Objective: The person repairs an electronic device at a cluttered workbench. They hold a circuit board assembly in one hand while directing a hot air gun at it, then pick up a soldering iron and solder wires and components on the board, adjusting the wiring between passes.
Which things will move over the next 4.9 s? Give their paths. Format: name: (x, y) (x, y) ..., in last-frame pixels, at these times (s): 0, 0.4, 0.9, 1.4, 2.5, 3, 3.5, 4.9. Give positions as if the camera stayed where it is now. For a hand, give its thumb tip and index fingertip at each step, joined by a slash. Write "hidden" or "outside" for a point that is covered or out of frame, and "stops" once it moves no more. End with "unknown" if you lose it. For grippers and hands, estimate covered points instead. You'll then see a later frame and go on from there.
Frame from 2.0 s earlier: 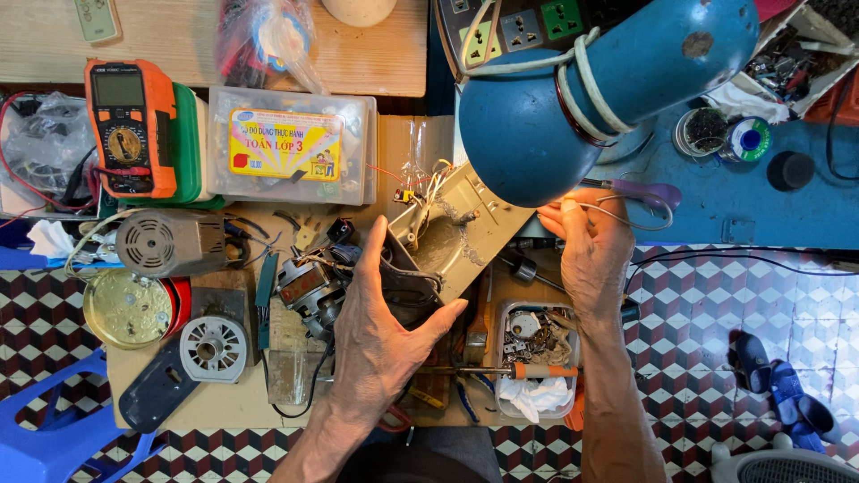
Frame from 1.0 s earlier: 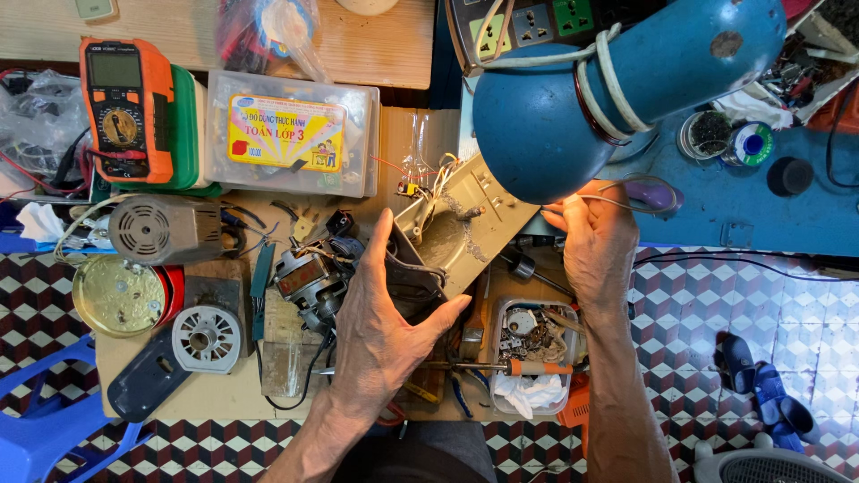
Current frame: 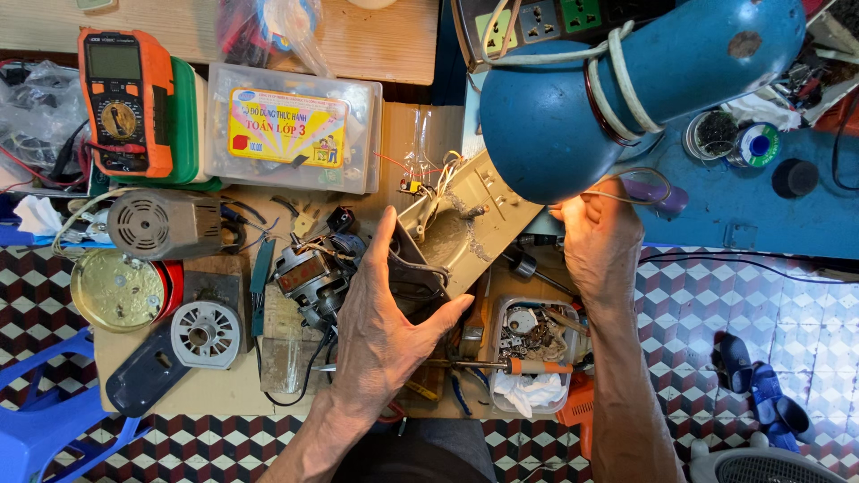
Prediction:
right hand: (571, 191)/(572, 188) (568, 190)/(571, 190) (570, 183)/(578, 182) (569, 181)/(569, 171) (562, 184)/(576, 165) (558, 188)/(578, 161) (564, 182)/(574, 171) (559, 183)/(571, 163)

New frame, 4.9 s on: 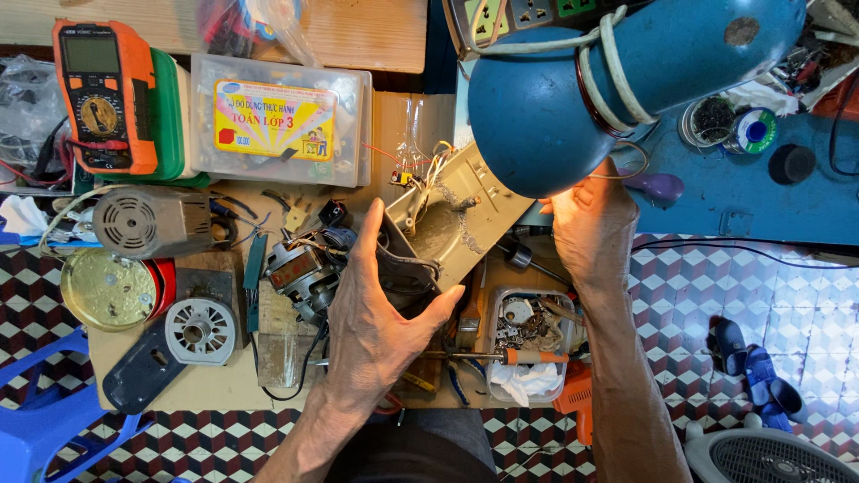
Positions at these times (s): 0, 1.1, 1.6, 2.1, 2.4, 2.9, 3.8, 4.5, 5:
right hand: (553, 172)/(565, 152) (550, 174)/(567, 155) (554, 177)/(567, 152) (554, 177)/(568, 143) (552, 177)/(567, 140) (549, 175)/(565, 141) (540, 178)/(550, 179) (535, 175)/(536, 176) (585, 161)/(579, 154)

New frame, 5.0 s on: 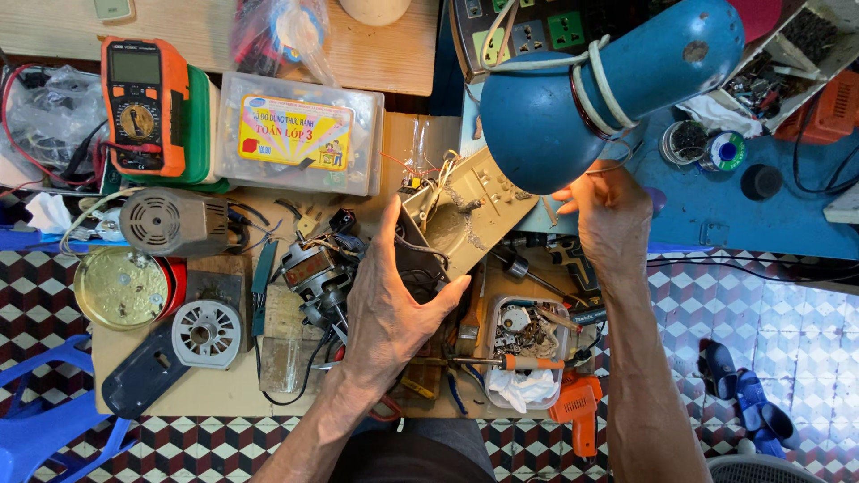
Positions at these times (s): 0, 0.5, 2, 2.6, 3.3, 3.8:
orange-handled soldering iron: (513, 362) (513, 362) (708, 289) (703, 282) (670, 265) (670, 282)
left hand: (465, 286)/(391, 200) (463, 282)/(389, 194) (480, 342)/(466, 295) (536, 231)/(552, 207) (509, 219)/(509, 217) (516, 212)/(515, 214)
right hand: (579, 176)/(573, 169) (579, 183)/(577, 172) (671, 268)/(690, 269) (673, 271)/(679, 262) (672, 261)/(666, 250) (651, 269)/(666, 272)

